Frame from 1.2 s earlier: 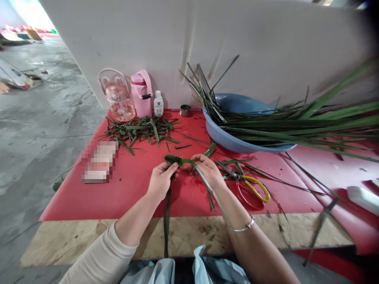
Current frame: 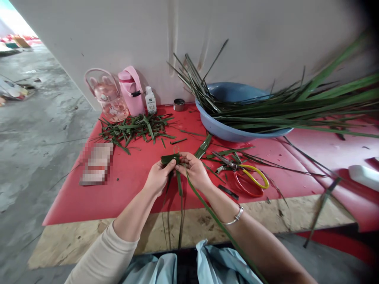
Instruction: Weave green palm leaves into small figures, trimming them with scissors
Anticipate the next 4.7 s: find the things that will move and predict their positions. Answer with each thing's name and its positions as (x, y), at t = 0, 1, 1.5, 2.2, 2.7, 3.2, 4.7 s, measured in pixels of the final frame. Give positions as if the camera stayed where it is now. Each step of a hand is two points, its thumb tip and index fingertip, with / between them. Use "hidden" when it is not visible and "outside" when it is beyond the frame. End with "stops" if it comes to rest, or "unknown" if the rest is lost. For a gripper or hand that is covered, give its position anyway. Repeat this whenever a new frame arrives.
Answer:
woven green palm leaf figure: (172, 161) (180, 154) (177, 161) (177, 164) (169, 161) (173, 160) (167, 159)
left hand: (177, 161)/(176, 162) (182, 165)/(180, 157) (184, 168)/(182, 164) (183, 168)/(183, 164) (174, 158)/(174, 162) (177, 160)/(177, 165) (173, 158)/(173, 161)
right hand: (174, 167)/(177, 157) (189, 157)/(189, 155) (184, 165)/(186, 159) (181, 163)/(181, 161) (181, 166)/(181, 156) (184, 162)/(179, 162) (190, 151)/(188, 154)

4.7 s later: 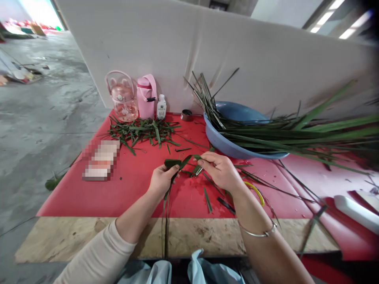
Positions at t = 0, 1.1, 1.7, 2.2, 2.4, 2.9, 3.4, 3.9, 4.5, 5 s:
left hand: (180, 164)/(178, 168) (178, 164)/(178, 165) (178, 165)/(179, 166) (179, 165)/(180, 168) (177, 163)/(177, 164) (173, 160)/(173, 164) (172, 160)/(172, 161) (175, 162)/(173, 162) (177, 164)/(175, 161) (179, 159)/(177, 160)
right hand: (199, 160)/(196, 163) (187, 160)/(187, 148) (184, 160)/(184, 159) (184, 157)/(188, 157) (183, 160)/(183, 158) (179, 178)/(191, 156) (175, 173)/(180, 158) (180, 166)/(174, 160) (183, 168)/(178, 171) (182, 167)/(181, 172)

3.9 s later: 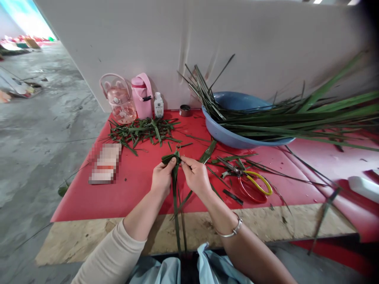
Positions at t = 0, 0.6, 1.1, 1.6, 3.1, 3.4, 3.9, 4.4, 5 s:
woven green palm leaf figure: (174, 160) (176, 161) (180, 159) (176, 162) (183, 165) (179, 166) (183, 165) (182, 170) (178, 168)
left hand: (176, 158)/(175, 159) (179, 160)/(177, 157) (180, 155)/(178, 157) (175, 154)/(174, 160) (183, 165)/(185, 167) (179, 160)/(178, 169) (186, 167)/(183, 170) (182, 168)/(181, 171) (177, 158)/(176, 149)
right hand: (182, 162)/(175, 157) (185, 164)/(180, 167) (184, 163)/(184, 168) (181, 164)/(181, 170) (188, 165)/(183, 168) (186, 166)/(183, 169) (189, 165)/(185, 167) (186, 169)/(185, 175) (185, 169)/(183, 174)

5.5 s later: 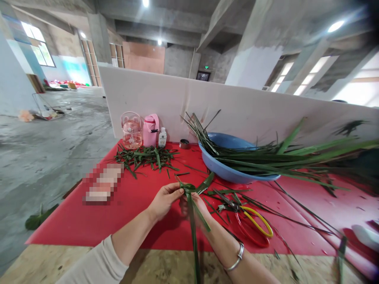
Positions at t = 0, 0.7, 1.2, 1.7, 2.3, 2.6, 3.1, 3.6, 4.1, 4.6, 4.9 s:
woven green palm leaf figure: (187, 189) (178, 179) (185, 190) (185, 191) (181, 188) (181, 189) (182, 189) stops
left hand: (184, 191)/(188, 186) (178, 180)/(175, 184) (184, 187)/(180, 191) (185, 189)/(184, 193) (185, 193)/(184, 191) (183, 192)/(183, 191) (185, 195)/(186, 197) (183, 187)/(183, 193) (186, 189)/(185, 194) (188, 192)/(188, 190) (189, 194)/(190, 192)
right hand: (182, 191)/(184, 196) (190, 189)/(188, 183) (187, 185)/(185, 186) (187, 185)/(189, 190) (189, 196)/(183, 191) (186, 195)/(181, 191) (184, 190)/(183, 191) (185, 191)/(189, 183) (188, 189)/(192, 178) (186, 189)/(186, 193) (187, 189)/(187, 193)

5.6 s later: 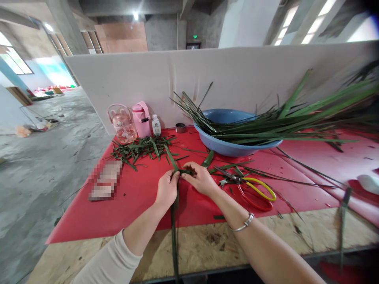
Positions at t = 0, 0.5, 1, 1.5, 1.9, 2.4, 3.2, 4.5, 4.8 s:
woven green palm leaf figure: (180, 172) (180, 174) (182, 173) (181, 172) (177, 172) (182, 180) (170, 168) (170, 162) (169, 166)
left hand: (180, 171)/(183, 175) (183, 174)/(184, 180) (182, 177)/(186, 176) (182, 175)/(185, 171) (179, 172)/(182, 170) (185, 179)/(188, 184) (174, 170)/(177, 168) (173, 170)/(175, 165) (171, 167)/(165, 158)
right hand: (183, 174)/(183, 170) (187, 177)/(182, 177) (187, 173)/(180, 174) (186, 173)/(182, 176) (182, 174)/(179, 177) (192, 158)/(185, 155) (175, 160)/(174, 161) (171, 160)/(173, 162) (173, 163)/(171, 160)

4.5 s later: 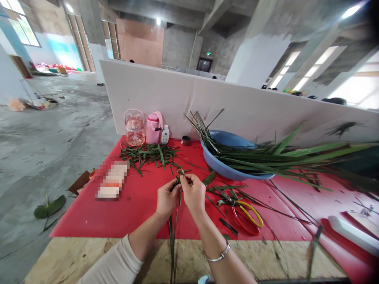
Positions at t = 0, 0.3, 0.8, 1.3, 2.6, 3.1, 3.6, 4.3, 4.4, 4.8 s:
woven green palm leaf figure: (179, 177) (177, 179) (176, 182) (177, 182) (181, 185) (180, 183) (181, 184) stops
left hand: (182, 184)/(182, 179) (181, 182)/(174, 170) (177, 180)/(176, 178) (179, 180)/(177, 178) (182, 184)/(181, 185) (181, 182)/(178, 180) (183, 186)/(182, 187) (181, 185)/(183, 185) (180, 184)/(182, 185) (184, 186)/(187, 187)
right hand: (183, 176)/(183, 177) (183, 178)/(180, 174) (181, 188)/(178, 185) (183, 187)/(177, 187) (185, 186)/(184, 190) (186, 187)/(179, 183) (185, 186)/(183, 190) stops

